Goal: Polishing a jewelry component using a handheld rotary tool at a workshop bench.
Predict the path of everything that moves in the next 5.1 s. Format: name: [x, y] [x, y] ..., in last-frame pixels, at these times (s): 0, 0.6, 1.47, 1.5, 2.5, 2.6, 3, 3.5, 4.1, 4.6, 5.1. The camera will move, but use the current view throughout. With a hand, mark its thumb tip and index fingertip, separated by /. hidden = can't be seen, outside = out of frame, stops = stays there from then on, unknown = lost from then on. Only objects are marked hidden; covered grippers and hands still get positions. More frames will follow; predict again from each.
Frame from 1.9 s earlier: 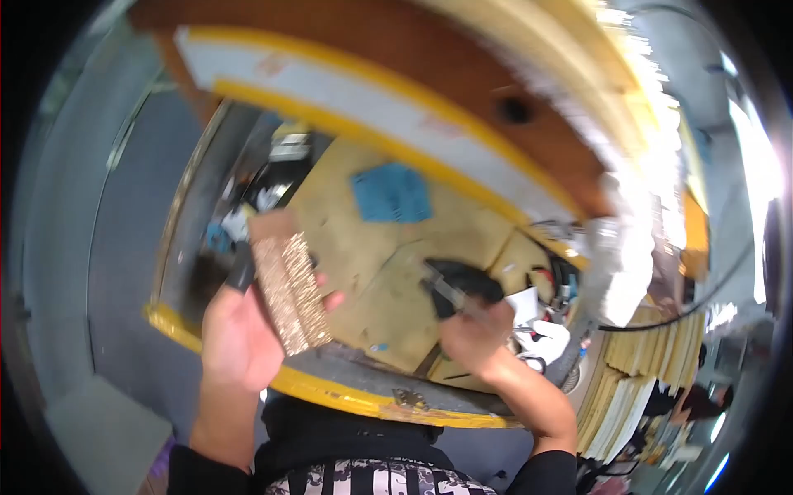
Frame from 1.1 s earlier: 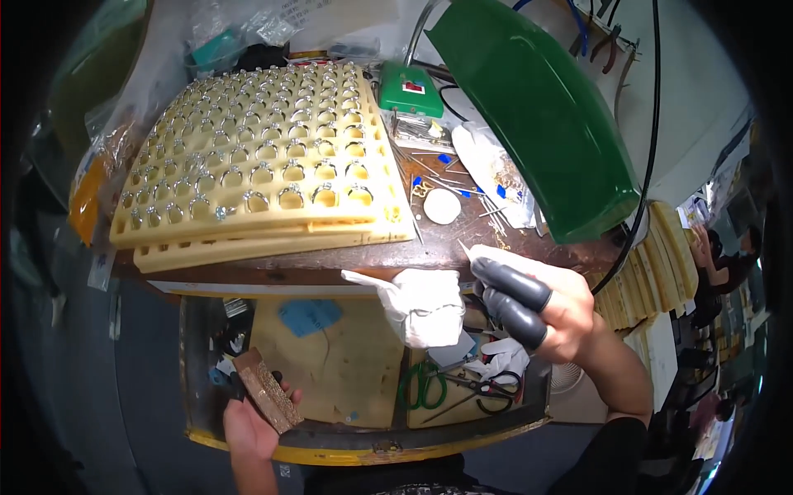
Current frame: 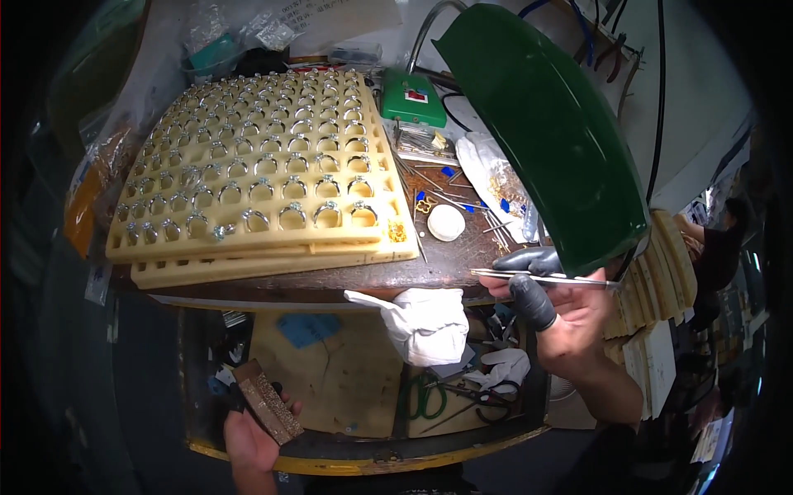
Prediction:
wooden block with rows of gold jewelry pieces: [266, 402] [267, 403] [278, 397] [282, 397] [375, 394] [375, 389] [376, 382] [376, 382] [381, 390] stops
metal tweezers: [545, 278] [542, 282] [563, 267] [563, 269] [490, 404] [494, 407] [492, 446] [491, 438] [481, 370] [467, 375] [464, 377]
left hand: [236, 405]/[258, 383] [235, 407]/[256, 384] [244, 399]/[274, 379] [247, 398]/[277, 378] [317, 370]/[372, 347] [317, 366]/[371, 342] [322, 361]/[379, 341] [324, 363]/[381, 342] [323, 365]/[385, 347] stops
right hand: [513, 303]/[520, 255] [504, 291]/[501, 269] [536, 279]/[540, 253] [538, 278]/[543, 252] [432, 423]/[454, 401] [433, 427]/[458, 407] [437, 458]/[447, 448] [437, 450]/[452, 437] [426, 382]/[431, 365] [415, 391]/[416, 375] [412, 395]/[414, 376]

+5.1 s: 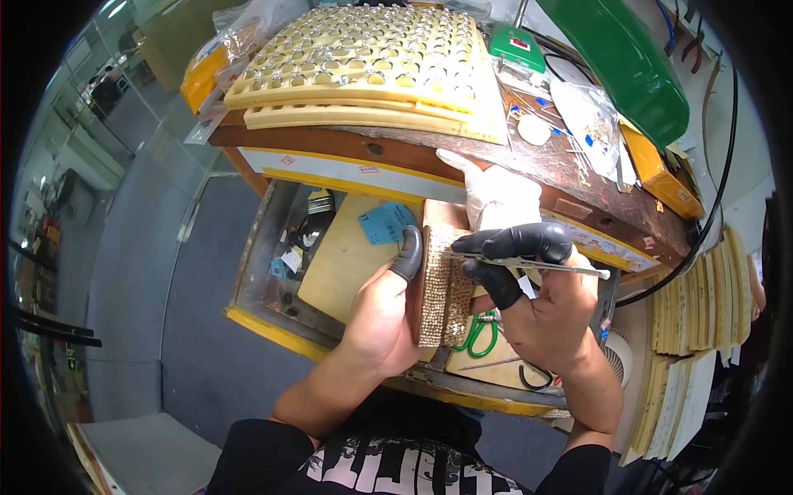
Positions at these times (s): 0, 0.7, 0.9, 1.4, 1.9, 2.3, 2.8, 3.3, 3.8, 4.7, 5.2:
wooden block with rows of gold jewelry pieces: [446, 276] [446, 275] [446, 275] [445, 276] [446, 276] [446, 276] [446, 276] [446, 276] [446, 277] [431, 277] [345, 259]
metal tweezers: [528, 264] [525, 261] [526, 261] [524, 261] [525, 260] [527, 259] [526, 259] [526, 260] [525, 260] [503, 334] [490, 361]
right hand: [474, 271]/[481, 247] [475, 272]/[482, 244] [475, 273]/[483, 244] [474, 274]/[481, 245] [473, 272]/[482, 244] [474, 271]/[482, 244] [474, 272]/[483, 246] [472, 271]/[484, 243] [473, 271]/[482, 247] [505, 373]/[512, 367] [608, 309]/[613, 310]

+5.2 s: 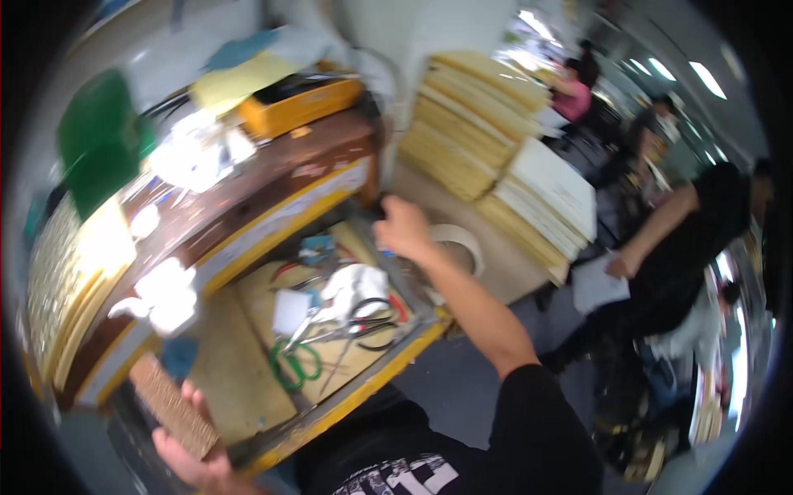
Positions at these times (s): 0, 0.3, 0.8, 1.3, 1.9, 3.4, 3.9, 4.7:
wooden block with rows of gold jewelry pieces: [174, 406] [169, 405] [186, 391] [169, 397] [175, 382] [176, 381] [175, 382] [165, 381]
rotary tool handpiece with blue polishing wheel: hidden hidden [489, 303] [270, 264] [212, 262] [208, 259] stops
left hand: [160, 412]/[164, 376] [142, 406]/[148, 367] [140, 397]/[167, 357] [123, 392]/[148, 341] [128, 385]/[147, 342] [129, 385]/[147, 345] [129, 384]/[147, 344] [117, 366]/[146, 337]
right hand: [384, 225]/[392, 219] [395, 239]/[398, 238] [492, 339]/[490, 337] [235, 322]/[231, 279] [164, 321]/[160, 329] [159, 324]/[154, 316] stops

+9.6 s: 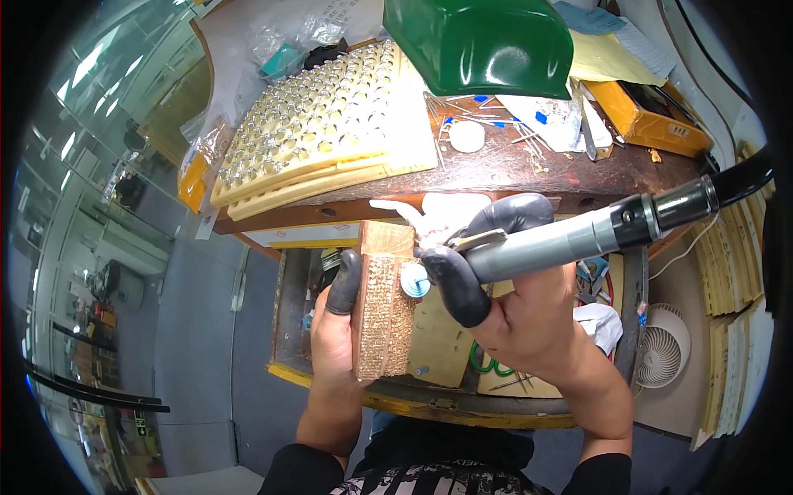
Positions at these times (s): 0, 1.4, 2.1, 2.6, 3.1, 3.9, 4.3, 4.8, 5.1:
left hand: [330, 256]/[389, 244] [328, 261]/[389, 247] [329, 262]/[377, 244] [332, 258]/[382, 240] [334, 260]/[387, 245] [330, 265]/[379, 247] [329, 265]/[383, 247] [324, 270]/[376, 253] [323, 269]/[377, 255]

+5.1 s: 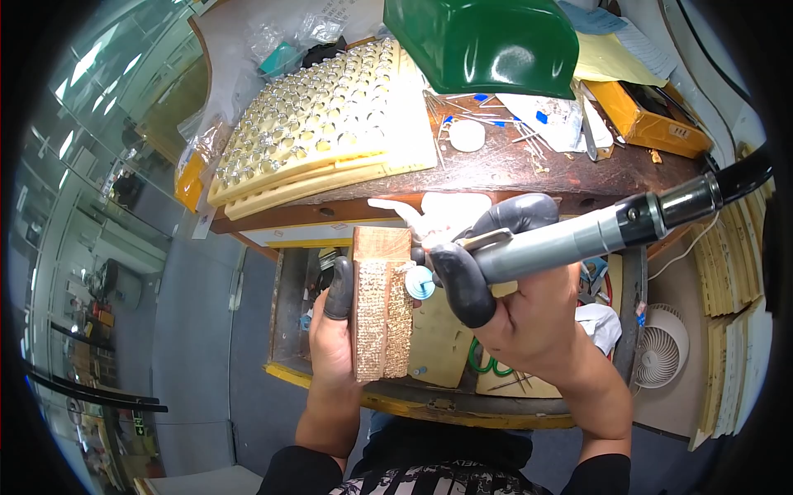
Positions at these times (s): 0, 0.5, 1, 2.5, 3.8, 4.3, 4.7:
left hand: [320, 269]/[375, 255] [321, 271]/[375, 257] [321, 274]/[374, 257] [319, 273]/[369, 258] [334, 274]/[387, 262] stops

